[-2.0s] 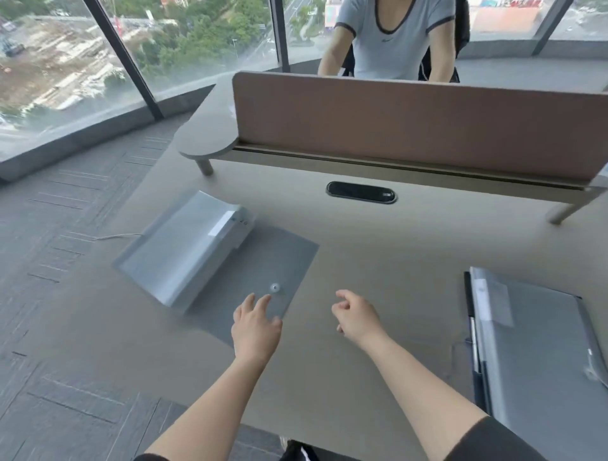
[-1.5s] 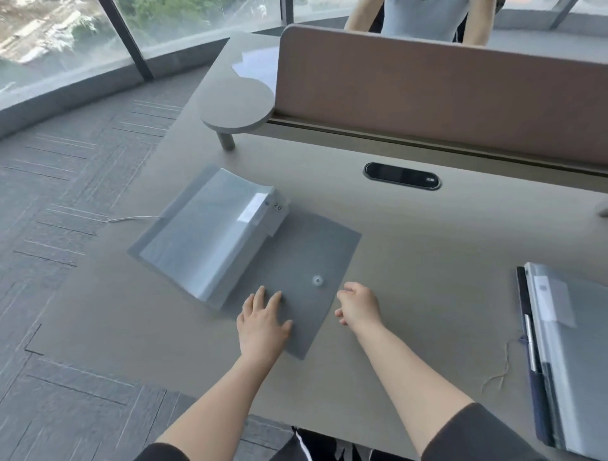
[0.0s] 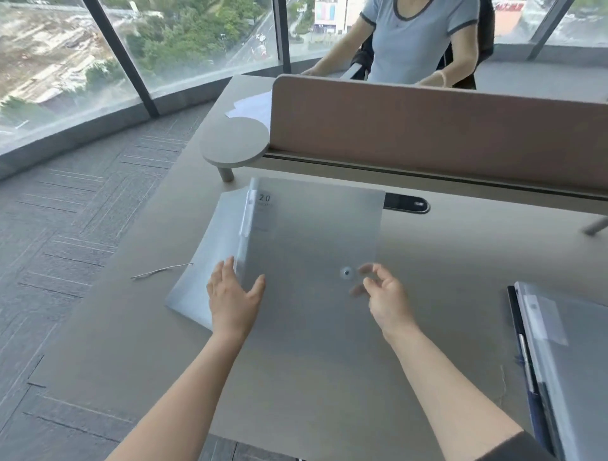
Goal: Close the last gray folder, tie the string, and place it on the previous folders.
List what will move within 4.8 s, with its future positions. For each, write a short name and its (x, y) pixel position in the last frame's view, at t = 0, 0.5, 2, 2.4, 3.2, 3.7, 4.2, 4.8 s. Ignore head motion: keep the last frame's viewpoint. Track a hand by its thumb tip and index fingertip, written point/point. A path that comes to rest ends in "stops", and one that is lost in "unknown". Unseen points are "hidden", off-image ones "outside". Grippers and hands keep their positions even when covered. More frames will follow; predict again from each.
translucent gray string-tie folder: (295, 266) (367, 241) (376, 319) (363, 324) stops
left hand: (260, 277)/(229, 257) (326, 246)/(317, 227) (354, 312)/(346, 303) (337, 317)/(330, 312) (371, 343)/(376, 306) stops
right hand: (369, 282)/(359, 274) (442, 260)/(436, 249) (438, 335)/(433, 341) (431, 354)/(427, 356) (424, 336)/(421, 339) (405, 312)/(402, 321) (402, 337)/(401, 346) (415, 310)/(411, 316)

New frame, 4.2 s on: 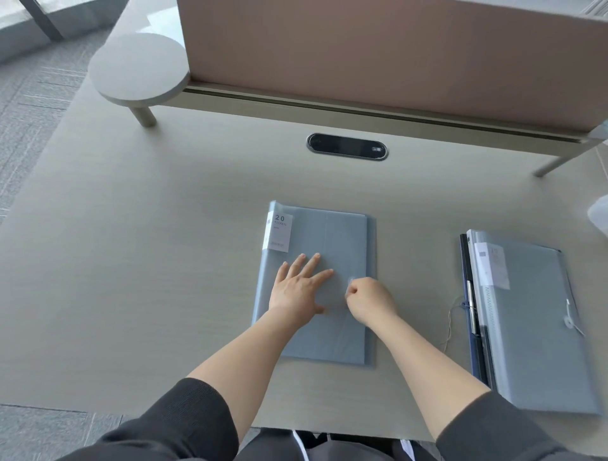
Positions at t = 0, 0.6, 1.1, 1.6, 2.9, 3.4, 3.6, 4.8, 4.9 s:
translucent gray string-tie folder: (315, 283) (317, 283) (319, 286) (316, 287) (504, 293) (557, 328) (555, 332) (529, 328) (516, 324)
stack of gray and black folders: (528, 320) (528, 320) (528, 320) (528, 320) (528, 320) hidden hidden (524, 336) (512, 332)
left hand: (325, 305)/(330, 265) (325, 306)/(331, 265) (308, 286)/(304, 253) (274, 276)/(262, 289) (456, 288)/(461, 290) (518, 327)/(523, 325) (521, 330)/(526, 326) (504, 320)/(469, 297) (490, 316)/(459, 294)
right hand: (355, 295)/(354, 304) (369, 266)/(365, 272) (389, 282)/(383, 284) (377, 302)/(374, 305) (567, 297)/(564, 291) (605, 331)/(600, 325) (595, 335)/(592, 332) (577, 338)/(573, 336) (563, 336)/(562, 333)

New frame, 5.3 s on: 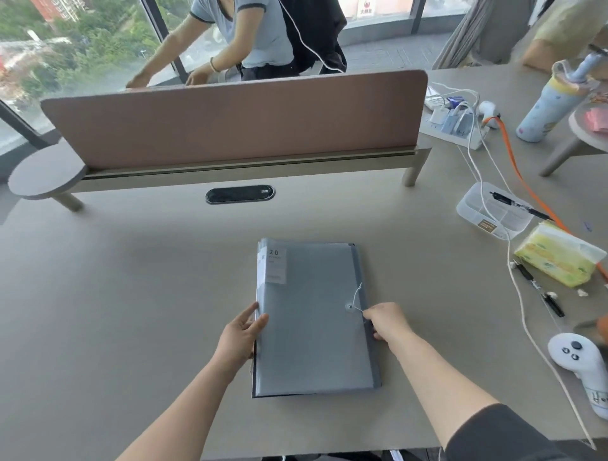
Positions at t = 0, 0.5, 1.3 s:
translucent gray string-tie folder: (314, 317) (258, 312) (257, 313)
stack of gray and black folders: (314, 325) (258, 322) (256, 323)
left hand: (268, 316)/(259, 304) (209, 315)/(206, 304) (205, 311)/(202, 303)
right hand: (368, 323)/(370, 319) (312, 322)/(321, 319) (311, 319)/(316, 311)

